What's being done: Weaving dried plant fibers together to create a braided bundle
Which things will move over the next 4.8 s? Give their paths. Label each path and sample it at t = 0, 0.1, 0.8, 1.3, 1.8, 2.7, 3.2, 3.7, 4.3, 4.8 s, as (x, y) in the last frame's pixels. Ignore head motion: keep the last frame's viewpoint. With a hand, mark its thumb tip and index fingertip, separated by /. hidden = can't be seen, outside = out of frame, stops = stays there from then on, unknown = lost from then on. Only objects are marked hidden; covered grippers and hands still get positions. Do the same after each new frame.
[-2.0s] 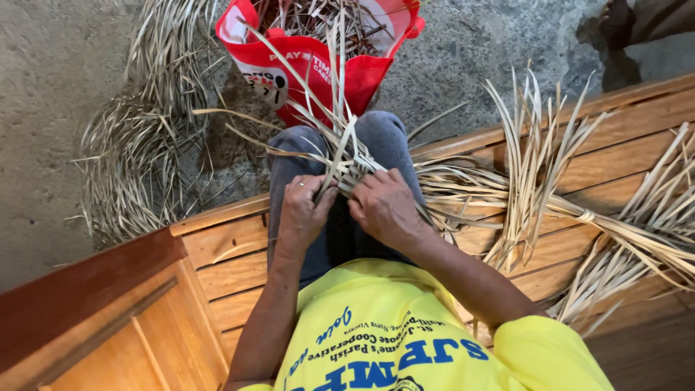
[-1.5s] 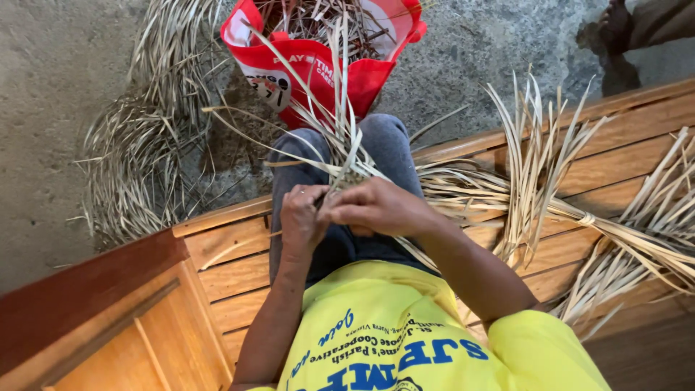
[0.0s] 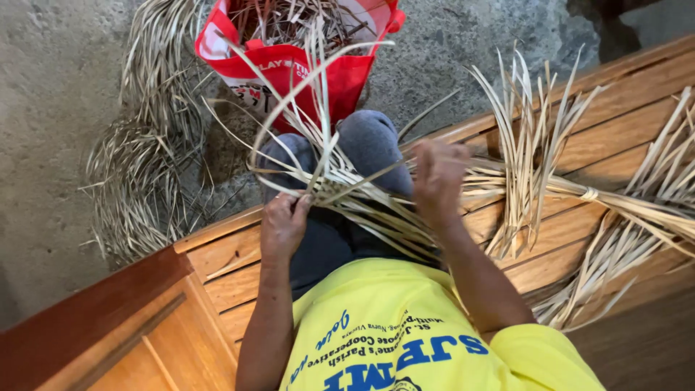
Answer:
partly woven bundle of dried fiber strips: (328, 185) (332, 188) (334, 194) (330, 200) (332, 205) (335, 216) (342, 221) (336, 210) (334, 225) (336, 222)
left hand: (309, 197)/(309, 196) (308, 201)/(310, 199) (319, 214)/(315, 206) (308, 215)/(311, 210) (316, 220)/(316, 222) (319, 232)/(315, 234) (263, 238)/(232, 230) (303, 265)/(306, 259) (318, 237)/(311, 232) (315, 233)/(314, 225)
right hand: (417, 151)/(408, 155) (439, 149)/(438, 163) (333, 242)/(356, 165) (337, 232)/(346, 185) (347, 230)/(347, 193) (324, 214)/(330, 209) (402, 126)/(399, 123) (303, 237)/(302, 233) (323, 217)/(338, 216) (330, 214)/(339, 213)

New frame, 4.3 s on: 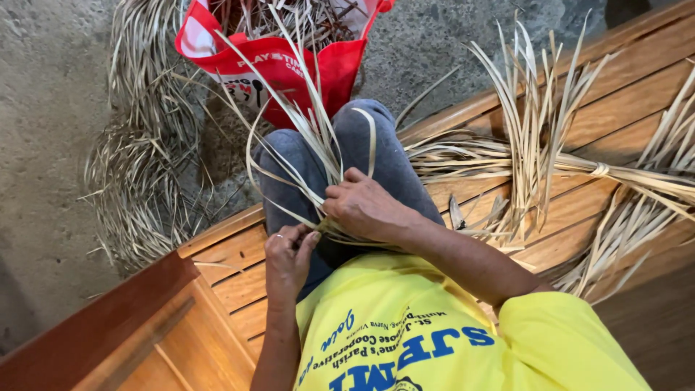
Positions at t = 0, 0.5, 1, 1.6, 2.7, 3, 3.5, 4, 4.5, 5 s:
partly woven bundle of dried fiber strips: (336, 220) (337, 218) (337, 216) (336, 217) (323, 218) (324, 218) (319, 222) (316, 224) stops
left hand: (319, 235)/(312, 230) (316, 232)/(314, 223) (317, 232)/(317, 233) (317, 231)/(318, 235) (309, 235)/(307, 231) (308, 234)/(304, 227) (307, 234)/(303, 221) (301, 236)/(300, 229) stops
right hand: (322, 216)/(337, 213) (329, 212)/(339, 210) (346, 191)/(360, 194) (431, 40)/(437, 56) (353, 271)/(349, 228) (355, 274)/(341, 237) (354, 285)/(334, 250) (353, 210)/(347, 196) (347, 208)/(347, 199) (358, 217)/(343, 194)

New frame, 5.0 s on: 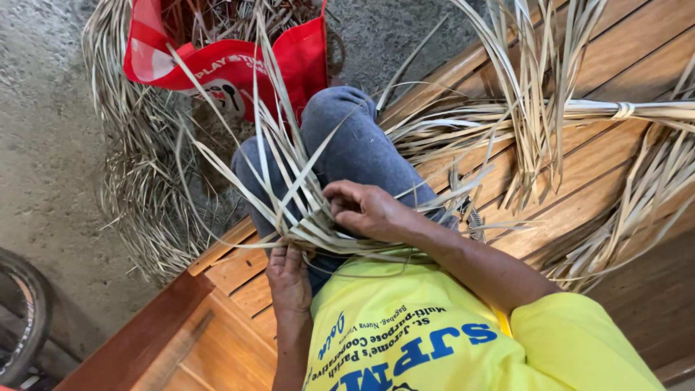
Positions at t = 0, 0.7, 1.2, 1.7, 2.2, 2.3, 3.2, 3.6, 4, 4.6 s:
partly woven bundle of dried fiber strips: (306, 225) (303, 225) (300, 225) (301, 229) (304, 225) (304, 223) (292, 228) (292, 228) (291, 226) (315, 210)
left hand: (293, 243)/(290, 236) (291, 246)/(289, 239) (294, 244)/(293, 236) (298, 243)/(298, 237) (297, 241)/(300, 240) (296, 241)/(300, 241) (282, 233)/(289, 228) (285, 230)/(290, 224) (286, 227)/(291, 224) (306, 225)/(309, 220)
right hand: (339, 221)/(320, 199) (323, 208)/(308, 197) (314, 217)/(297, 203) (305, 225)/(288, 216) (307, 218)/(296, 209) (310, 214)/(298, 205) (281, 229)/(281, 230) (277, 235)/(279, 233) (278, 242)/(281, 239) (324, 183)/(319, 179)

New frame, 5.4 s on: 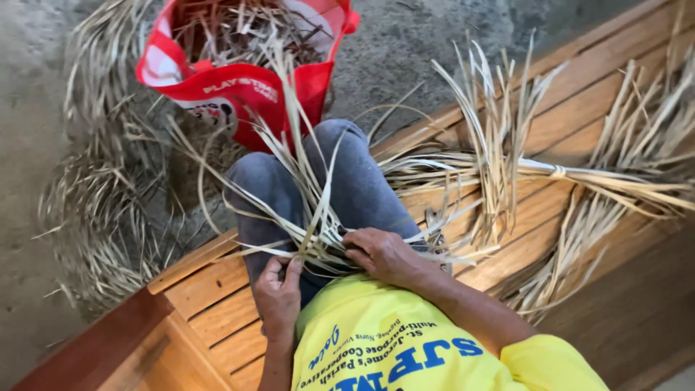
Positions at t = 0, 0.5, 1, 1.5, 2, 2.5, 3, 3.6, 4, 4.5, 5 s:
left hand: (296, 259)/(297, 260) (299, 259)/(302, 260) (302, 255)/(305, 254) (306, 253)/(308, 253) (307, 254)/(307, 254) (309, 251)/(313, 243) (308, 246)/(312, 240) (308, 245)/(309, 243) (310, 245)/(313, 240) (309, 245)/(307, 240) (305, 250)/(303, 236)
right hand: (346, 253)/(343, 242) (324, 237)/(308, 225) (309, 228)/(317, 227) (311, 224)/(320, 223) (300, 252)/(302, 244) (316, 265)/(316, 259) (321, 275)/(318, 269) (326, 261)/(338, 257) stops

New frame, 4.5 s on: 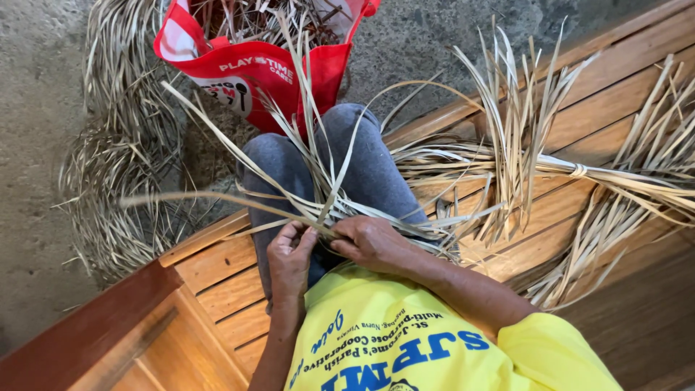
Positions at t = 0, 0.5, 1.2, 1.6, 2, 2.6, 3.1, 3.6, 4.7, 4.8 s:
left hand: (315, 228)/(314, 223) (311, 232)/(310, 219) (315, 236)/(313, 229) (308, 239)/(312, 229) (302, 231)/(314, 241) (283, 233)/(296, 237) (314, 238)/(296, 236) (309, 234)/(287, 223) (331, 220)/(326, 215) (331, 221)/(325, 215)
right hand: (330, 245)/(339, 244) (330, 243)/(340, 244) (333, 244)/(345, 245) (314, 228)/(313, 228) (304, 225)/(318, 215) (335, 239)/(342, 243) (370, 268)/(374, 268) (365, 256)/(359, 228) (372, 232)/(371, 220) (359, 228)/(367, 221)

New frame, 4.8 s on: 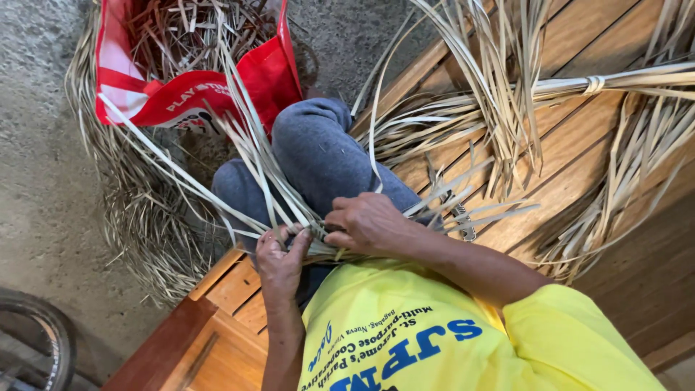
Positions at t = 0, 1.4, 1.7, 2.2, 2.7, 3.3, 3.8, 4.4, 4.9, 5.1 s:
partly woven bundle of dried fiber strips: (311, 232) (309, 237) (313, 234) (309, 230) (305, 233) (311, 230) (311, 229) (297, 239) stops
left hand: (307, 234)/(301, 229) (312, 228)/(309, 222) (315, 220)/(306, 219) (300, 216)/(297, 220) (296, 214)/(292, 223) (314, 213)/(298, 217) (309, 208)/(302, 216) (270, 220)/(269, 212) (288, 275)/(290, 268) (299, 270)/(298, 258)
right hand: (325, 242)/(337, 229) (326, 228)/(336, 223) (319, 217)/(322, 214) (318, 219)/(309, 209) (314, 219)/(317, 215) (325, 239)/(328, 239) (399, 274)/(405, 273) (312, 238)/(316, 233) (314, 242)/(311, 236) (310, 243)/(307, 237)

